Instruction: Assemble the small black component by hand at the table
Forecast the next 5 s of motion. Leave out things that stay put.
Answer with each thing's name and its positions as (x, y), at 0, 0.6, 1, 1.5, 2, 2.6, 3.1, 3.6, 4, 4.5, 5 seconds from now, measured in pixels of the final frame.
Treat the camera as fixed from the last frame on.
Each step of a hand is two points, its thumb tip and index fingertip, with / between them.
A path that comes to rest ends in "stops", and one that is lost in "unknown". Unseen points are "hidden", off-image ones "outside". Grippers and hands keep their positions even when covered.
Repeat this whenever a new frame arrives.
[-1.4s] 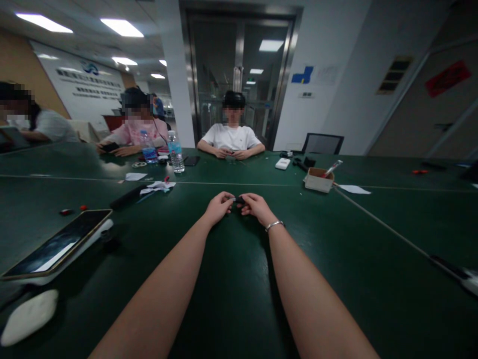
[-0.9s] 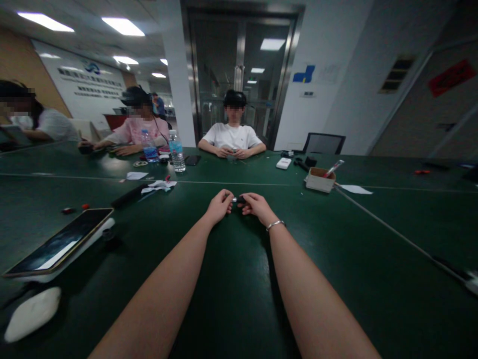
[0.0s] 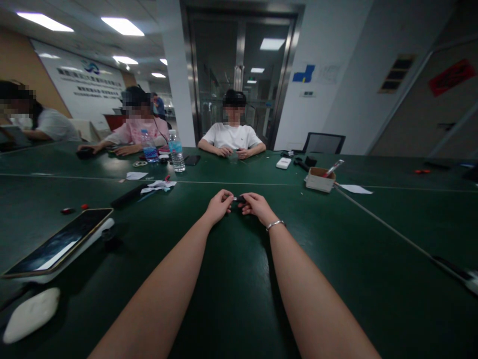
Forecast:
right hand: (243, 195)/(241, 197) (244, 195)/(241, 197) (242, 196)/(241, 197) (241, 196)/(240, 196) (240, 201)/(238, 196) (241, 199)/(239, 196) (239, 202)/(237, 196) (239, 204)/(237, 196) (240, 204)/(238, 196) (240, 206)/(238, 197) (239, 202)/(238, 198)

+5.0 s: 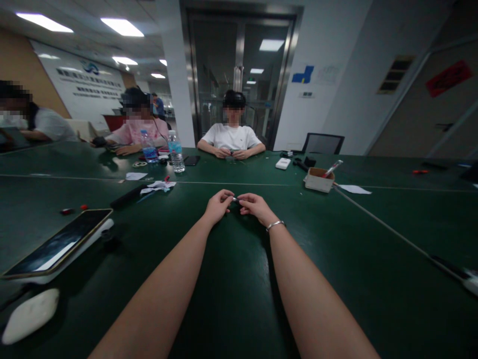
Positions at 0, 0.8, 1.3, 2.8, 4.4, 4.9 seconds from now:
small black component: (237, 200) (237, 201) (235, 202) (241, 213) (336, 219) (336, 219)
left hand: (234, 198)/(234, 196) (234, 197)/(234, 197) (235, 197)/(234, 196) (241, 209)/(241, 208) (247, 201)/(239, 200) unknown
right hand: (239, 202)/(238, 198) (239, 203)/(238, 198) (237, 208)/(234, 201) (235, 219)/(242, 215) (261, 210)/(263, 191) (325, 193)/(329, 191)

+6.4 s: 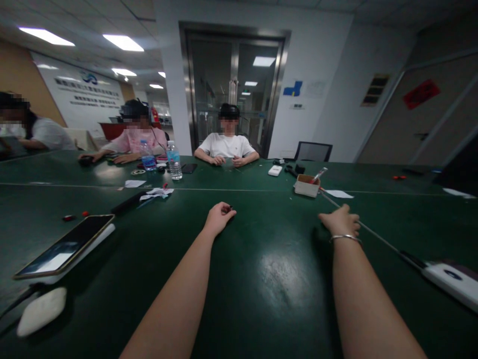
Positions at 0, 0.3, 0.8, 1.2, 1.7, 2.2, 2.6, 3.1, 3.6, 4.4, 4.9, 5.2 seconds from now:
left hand: (236, 212)/(232, 209) (234, 205)/(233, 204) (234, 207)/(232, 205) (233, 205)/(230, 220) (228, 205)/(229, 212) (232, 209)/(231, 212) (230, 205)/(227, 219) (225, 203)/(222, 217) (229, 204)/(229, 217) (233, 207)/(231, 219) (229, 203)/(228, 217) (232, 206)/(232, 214)
right hand: (320, 213)/(344, 207) (249, 203)/(251, 202) (238, 211)/(237, 205) (237, 215)/(234, 207) (235, 210)/(234, 208) (237, 210)/(236, 211) (236, 215)/(235, 209) (235, 217)/(233, 210) (236, 215)/(236, 208) stops

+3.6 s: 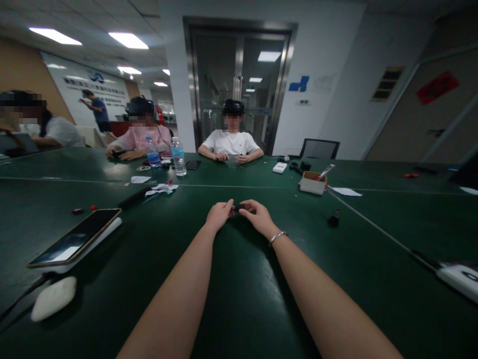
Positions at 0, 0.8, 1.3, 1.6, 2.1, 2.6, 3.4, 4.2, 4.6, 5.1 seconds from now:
left hand: (233, 200)/(233, 213) (237, 203)/(235, 215) (233, 199)/(232, 213) (236, 201)/(235, 210) (236, 208)/(237, 207) (236, 209)/(236, 207) (235, 201)/(234, 205) stops
right hand: (240, 210)/(240, 204) (243, 210)/(242, 204) (241, 211)/(240, 202) (241, 209)/(242, 204) (241, 206)/(241, 206) (241, 206)/(241, 207) (239, 204)/(240, 204) stops

